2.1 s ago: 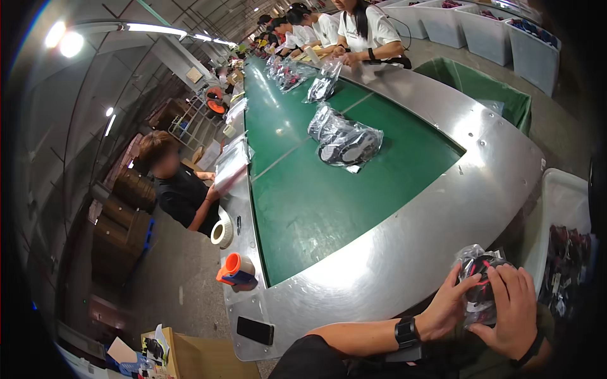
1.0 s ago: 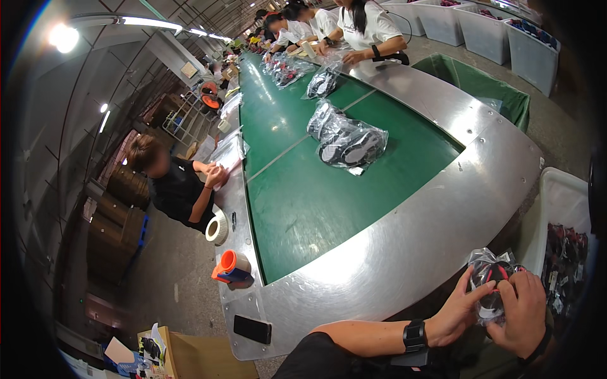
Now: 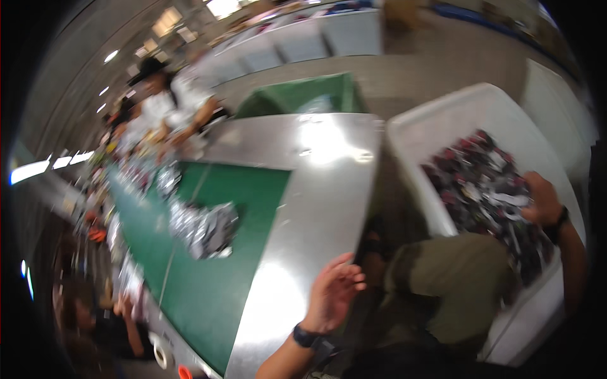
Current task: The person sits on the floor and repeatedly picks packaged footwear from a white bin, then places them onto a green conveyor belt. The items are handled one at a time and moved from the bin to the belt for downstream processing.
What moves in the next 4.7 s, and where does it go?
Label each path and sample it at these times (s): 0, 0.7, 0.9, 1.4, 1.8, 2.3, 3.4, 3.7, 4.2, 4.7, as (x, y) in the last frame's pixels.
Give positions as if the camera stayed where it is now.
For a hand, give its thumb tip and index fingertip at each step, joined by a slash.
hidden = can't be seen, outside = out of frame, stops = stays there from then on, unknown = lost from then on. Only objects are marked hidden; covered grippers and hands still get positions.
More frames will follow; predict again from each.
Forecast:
bagged pair of black and red shoes: (505, 194) (498, 144) (484, 143) stops
bagged pair of black and red shoes: (211, 230) (211, 230) (211, 230) (211, 230) (234, 231) (231, 228) (288, 262) (306, 251) (415, 249) (458, 192)
left hand: (338, 267)/(347, 256) (314, 261)/(325, 252) (294, 265)/(303, 258) (268, 265)/(269, 256) (225, 245)/(209, 238) (223, 243)/(206, 241) (263, 279)/(240, 270) (287, 267)/(266, 252) (358, 256)/(372, 245) (387, 257)/(383, 233)
right hand: (522, 207)/(524, 183) (518, 162)/(516, 141) (506, 176)/(509, 154) (508, 186)/(503, 166) (510, 210)/(503, 182) (503, 220)/(496, 190) (446, 268)/(428, 244) (421, 286)/(402, 263) (400, 282)/(390, 252) (482, 204)/(479, 184)

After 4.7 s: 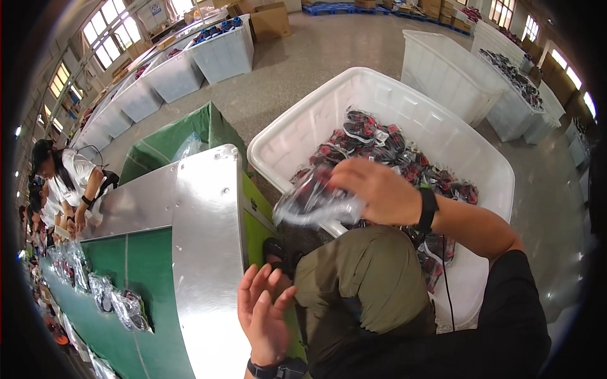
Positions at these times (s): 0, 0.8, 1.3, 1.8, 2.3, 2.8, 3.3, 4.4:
bagged pair of black and red shoes: (320, 200) (356, 126) (343, 137) hidden hidden hidden hidden hidden
bagged pair of black and red shoes: (132, 310) (132, 310) (132, 310) (141, 306) (154, 300) (189, 322) (211, 313) (339, 176)
left hand: (261, 293)/(254, 269) (200, 332)/(198, 325) (194, 334)/(192, 327) (157, 319)/(146, 317) (150, 312)/(144, 316) (173, 338)/(160, 332) (190, 328)/(175, 317) (256, 302)/(244, 285)
right hand: (352, 201)/(337, 185) (373, 142)/(367, 125) (382, 165)/(377, 148) (394, 171)/(386, 156) (390, 177)/(381, 161) (376, 182)/(362, 163) (333, 221)/(307, 201) (367, 190)/(358, 165)

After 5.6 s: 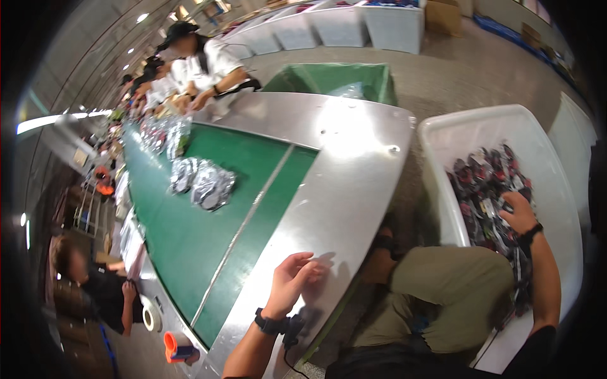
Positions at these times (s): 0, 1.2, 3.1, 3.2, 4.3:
bagged pair of black and red shoes: (212, 187) (219, 186) (410, 248) (421, 246) (490, 181)
left hand: (310, 265)/(311, 255) (227, 198)/(212, 192) (356, 260)/(380, 250) (361, 258)/(386, 249) (298, 258)/(312, 257)
right hand: (504, 215)/(506, 196) (511, 235)/(513, 215) (397, 286)/(386, 259) (402, 284)/(392, 257) (492, 201)/(496, 180)

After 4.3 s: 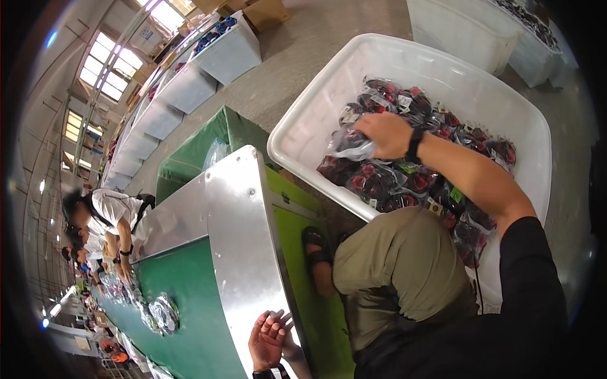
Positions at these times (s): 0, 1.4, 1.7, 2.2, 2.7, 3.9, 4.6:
left hand: (255, 323)/(265, 315) (262, 312)/(269, 299) (258, 310)/(265, 296) (258, 304)/(264, 291) (260, 308)/(266, 295) (258, 314)/(264, 300) (248, 326)/(253, 312)
right hand: (374, 153)/(363, 133) (341, 329)/(308, 306) (323, 374)/(300, 359) (342, 308)/(332, 304) (346, 305)/(340, 298) (356, 316)/(350, 308) (355, 322)/(349, 311)

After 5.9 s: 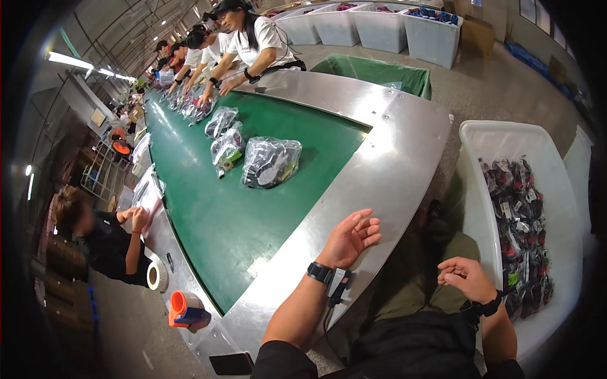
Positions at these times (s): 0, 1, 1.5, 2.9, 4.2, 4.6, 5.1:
bagged pair of black and red shoes: (271, 161) (271, 161) (277, 170) (361, 230) (515, 240) (521, 243) (508, 225)
left hand: (357, 215)/(370, 211) (331, 208)/(342, 201) (266, 183)/(262, 181) (343, 228)/(335, 203) (442, 272)/(444, 260) (387, 261)/(392, 253) (349, 255)/(349, 247)
right hand: (447, 277)/(442, 267) (464, 284)/(457, 275) (466, 276)/(461, 269) (440, 275)/(435, 263) (524, 264)/(538, 234) (525, 254)/(531, 237) (508, 237)/(513, 221)

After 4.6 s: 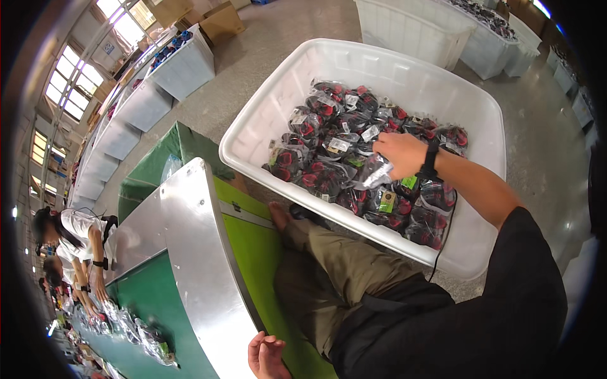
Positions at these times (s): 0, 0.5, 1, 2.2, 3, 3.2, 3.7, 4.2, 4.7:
bagged pair of black and red shoes: (376, 167) (346, 167) hidden hidden hidden hidden hidden hidden hidden
bagged pair of black and red shoes with green tag: (156, 345) (156, 345) (156, 345) (165, 335) (178, 371) (181, 373) (192, 363) (195, 360) (210, 354)
left hand: (265, 345)/(265, 333) (247, 358)/(243, 351) (199, 340)/(187, 338) (177, 338)/(170, 340) (207, 377)/(210, 365) (212, 378)/(213, 373) (194, 375)/outside (206, 367)/(200, 367) (225, 377)/(214, 373)
right hand: (389, 173)/(379, 153) (355, 182)/(346, 162) (391, 176)/(377, 162) (370, 204)/(355, 193) (355, 222)/(338, 209) (350, 226)/(334, 212) (359, 224)/(344, 209) (352, 230)/(337, 216) (346, 237)/(330, 223)

